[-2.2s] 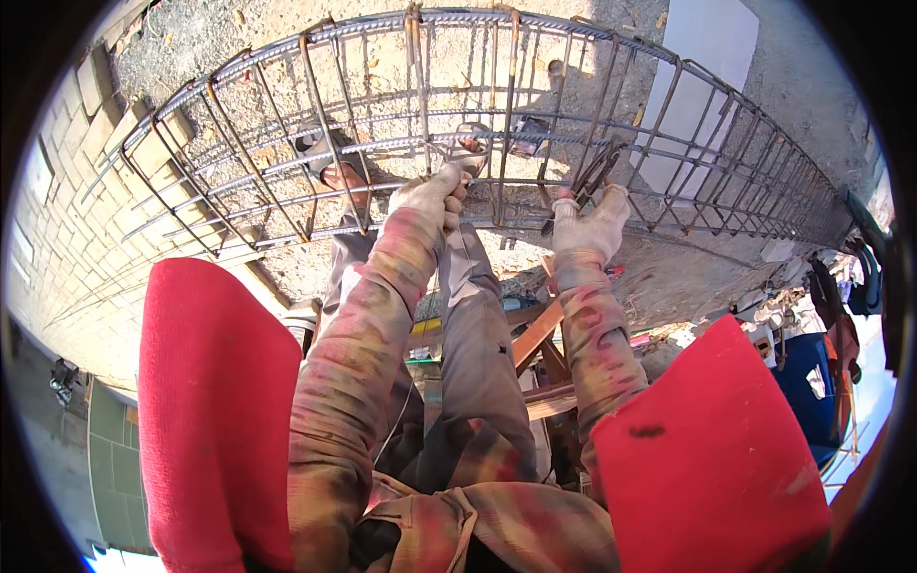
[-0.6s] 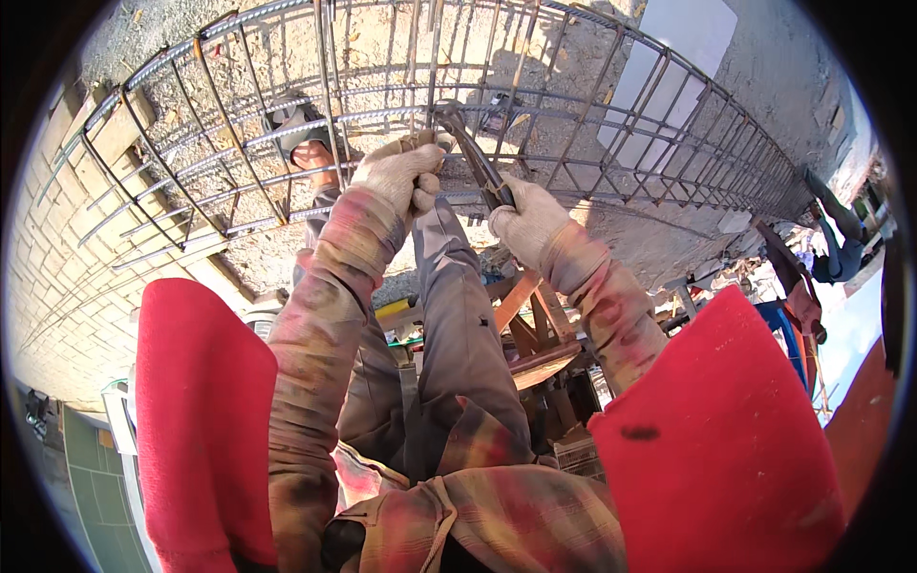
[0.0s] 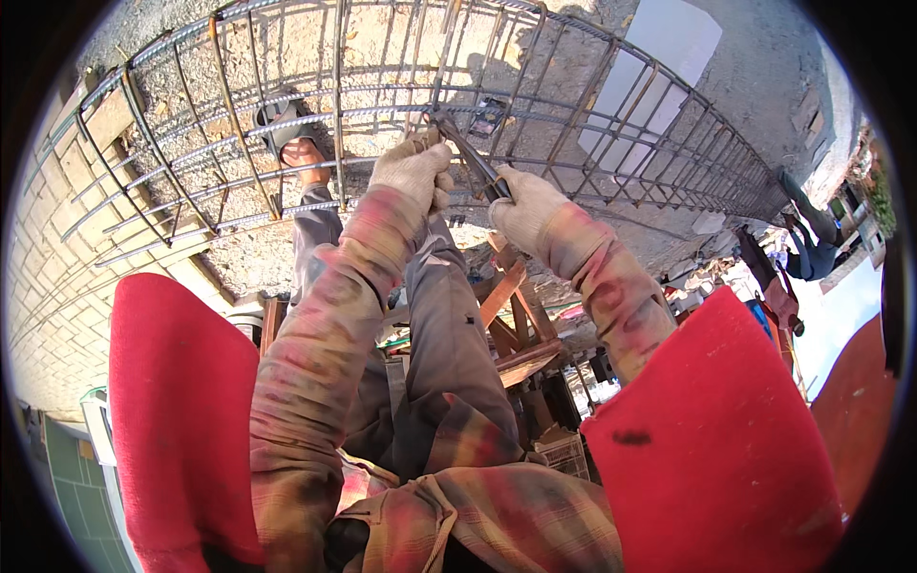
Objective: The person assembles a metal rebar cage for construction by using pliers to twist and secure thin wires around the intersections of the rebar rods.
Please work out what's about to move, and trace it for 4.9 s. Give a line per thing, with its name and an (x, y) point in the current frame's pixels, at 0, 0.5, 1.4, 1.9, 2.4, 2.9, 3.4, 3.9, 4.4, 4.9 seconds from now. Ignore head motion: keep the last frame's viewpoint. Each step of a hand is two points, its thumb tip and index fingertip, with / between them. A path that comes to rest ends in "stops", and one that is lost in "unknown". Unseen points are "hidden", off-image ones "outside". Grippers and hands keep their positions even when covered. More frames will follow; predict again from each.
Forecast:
metal pliers: (477, 160) (447, 177) (463, 172) (412, 140) (406, 180) (415, 133) (463, 222) (453, 222) (449, 190) (446, 189)
thin tie wire: (427, 135) (526, 379) (441, 228) hidden hidden hidden hidden hidden hidden hidden
left hand: (445, 147)/(448, 145) (525, 411)/(529, 384) (452, 220)/(470, 216) (456, 154)/(436, 169) (446, 123)/(446, 155) (450, 141)/(441, 159) (472, 135)/(470, 160) (457, 148)/(453, 160) (455, 127)/(456, 144) (468, 132)/(467, 147)
right hand: (497, 205)/(498, 194) (437, 218)/(437, 220) (475, 215)/(468, 223) (425, 238)/(440, 221) (421, 224)/(430, 215) (441, 241)/(450, 212) (452, 259)/(457, 263) (443, 245)/(441, 250) (474, 230)/(459, 241) (486, 224)/(466, 235)

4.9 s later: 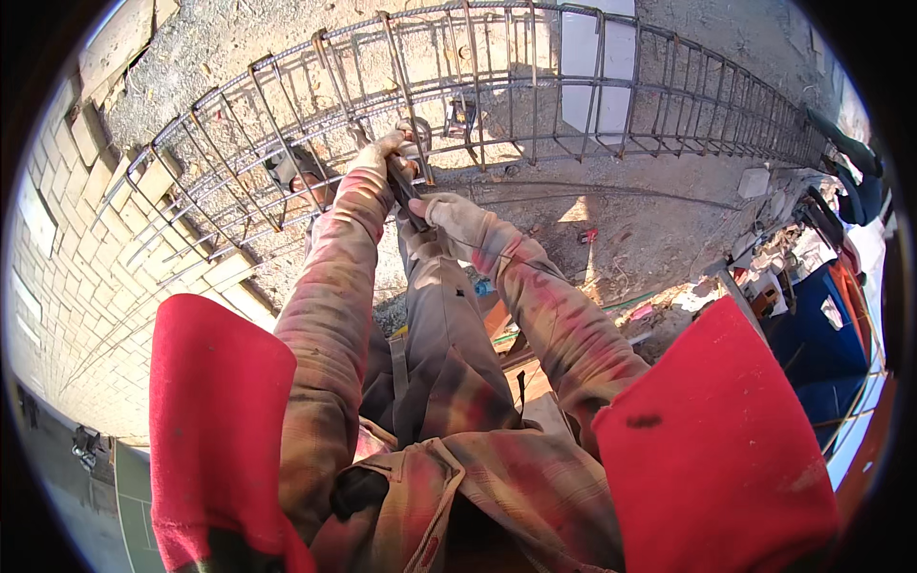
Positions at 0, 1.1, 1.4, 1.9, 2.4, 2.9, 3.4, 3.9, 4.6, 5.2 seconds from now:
metal pliers: (401, 183) (42, 366) hidden hidden hidden outside (522, 349) (501, 367) stops
thin tie wire: hidden (265, 368) (230, 552) outside outside outside outside (655, 516) (636, 524) (619, 531)
right hand: (419, 199)/(407, 213) (530, 372)/(511, 354) (595, 365)/(587, 344) (699, 369)/(738, 348) unknown

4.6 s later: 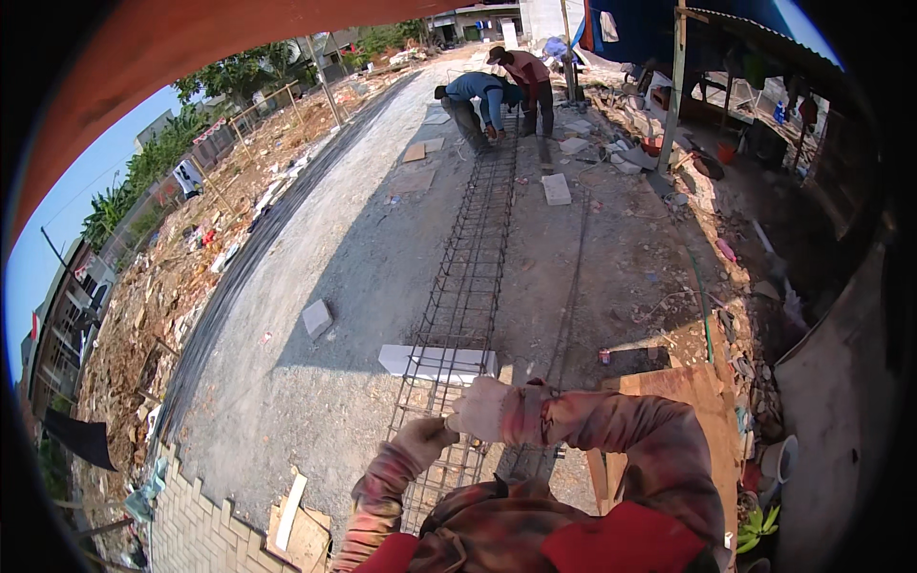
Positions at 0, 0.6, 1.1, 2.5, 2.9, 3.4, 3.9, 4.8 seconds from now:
thin tie wire: (461, 395) (459, 408) (388, 412) (361, 431) (344, 422) (326, 427) (307, 455) (303, 506)
left hand: (457, 436)/(456, 432) (416, 418)/(414, 403) (351, 388)/(348, 376) (247, 402)/(255, 397) (226, 394)/(231, 390) (207, 410)/(207, 397) (194, 434)/(202, 432) (193, 469)/(200, 466)
right hand: (471, 426)/(465, 420) (501, 445)/(498, 442) (505, 494)/(499, 488) (476, 470)/(471, 457) (493, 429)/(487, 417) (487, 419)/(481, 403) (528, 380)/(520, 375) (422, 501)/(406, 498)

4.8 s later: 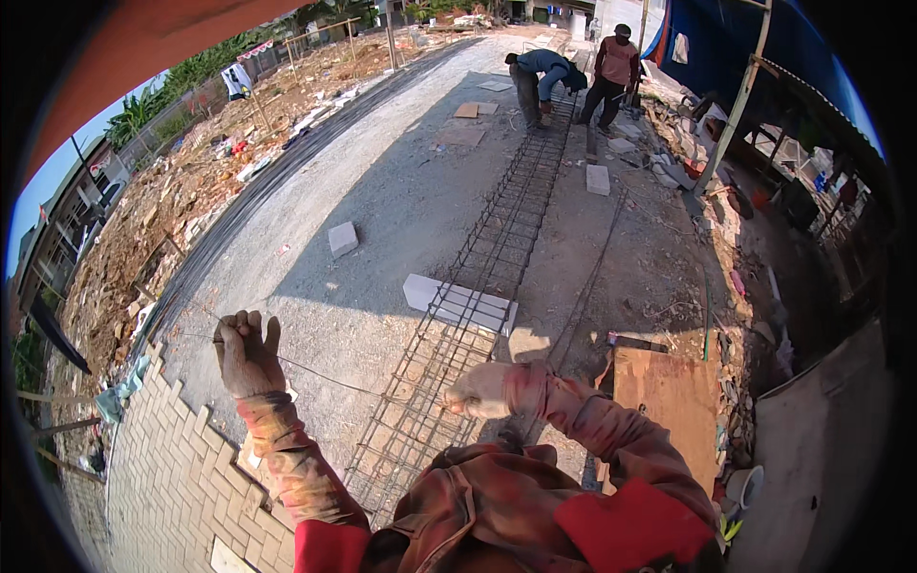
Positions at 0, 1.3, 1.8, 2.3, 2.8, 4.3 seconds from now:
thin tie wire: (351, 387) (380, 372) (362, 386) (336, 431) (329, 480) (344, 427)
left hand: (225, 327)/(233, 325) (219, 368)/(235, 368) (203, 385)/(218, 384) (199, 428)/(212, 424) (208, 490)/(217, 494) (386, 466)/(389, 464)
right hand: (474, 400)/(457, 396) (537, 374)/(527, 363) (529, 376)/(519, 366) (497, 413)/(485, 412) (464, 405)/(449, 409) (393, 410)/(389, 400)

